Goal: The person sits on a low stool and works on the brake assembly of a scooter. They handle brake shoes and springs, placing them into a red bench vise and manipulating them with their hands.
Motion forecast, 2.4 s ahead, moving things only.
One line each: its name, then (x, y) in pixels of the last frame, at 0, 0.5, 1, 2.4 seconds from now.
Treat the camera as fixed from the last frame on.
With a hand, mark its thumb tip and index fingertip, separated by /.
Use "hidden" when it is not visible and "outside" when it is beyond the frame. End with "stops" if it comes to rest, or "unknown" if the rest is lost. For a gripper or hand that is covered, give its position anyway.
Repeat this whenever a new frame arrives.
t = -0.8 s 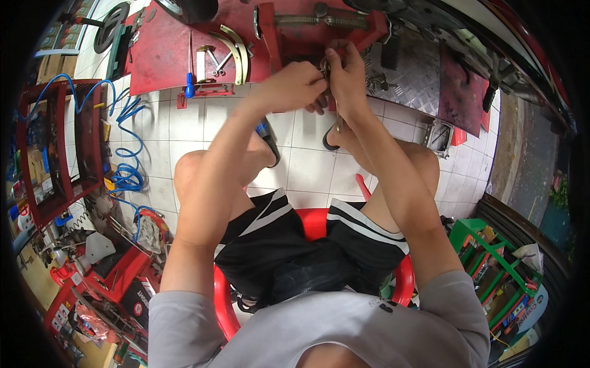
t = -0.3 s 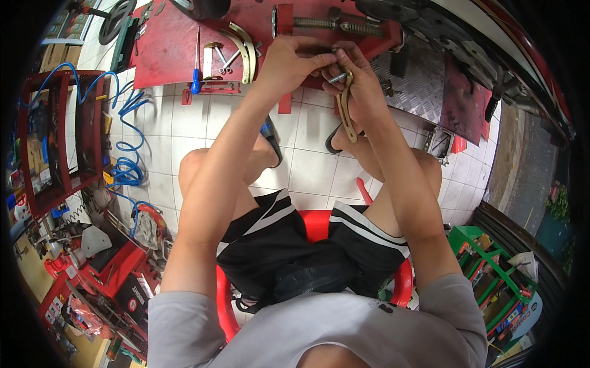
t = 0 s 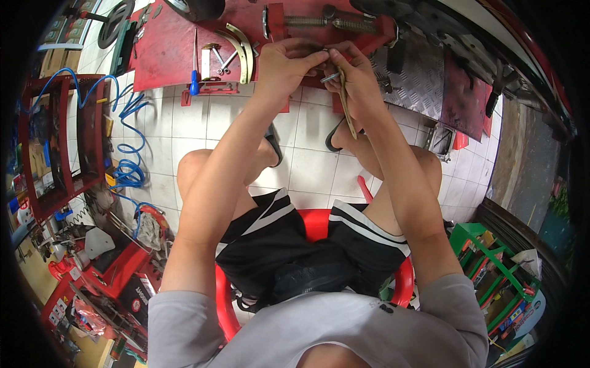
curved brass-colored metal bracket with bolt: (344, 98) (337, 88) (310, 87) (304, 74)
left hand: (327, 53)/(323, 48) (323, 64)/(321, 63) (282, 69)/(286, 67) (272, 60)/(269, 55)
right hand: (332, 49)/(330, 54) (336, 52)/(329, 55) (301, 79)/(304, 60) (299, 58)/(300, 60)

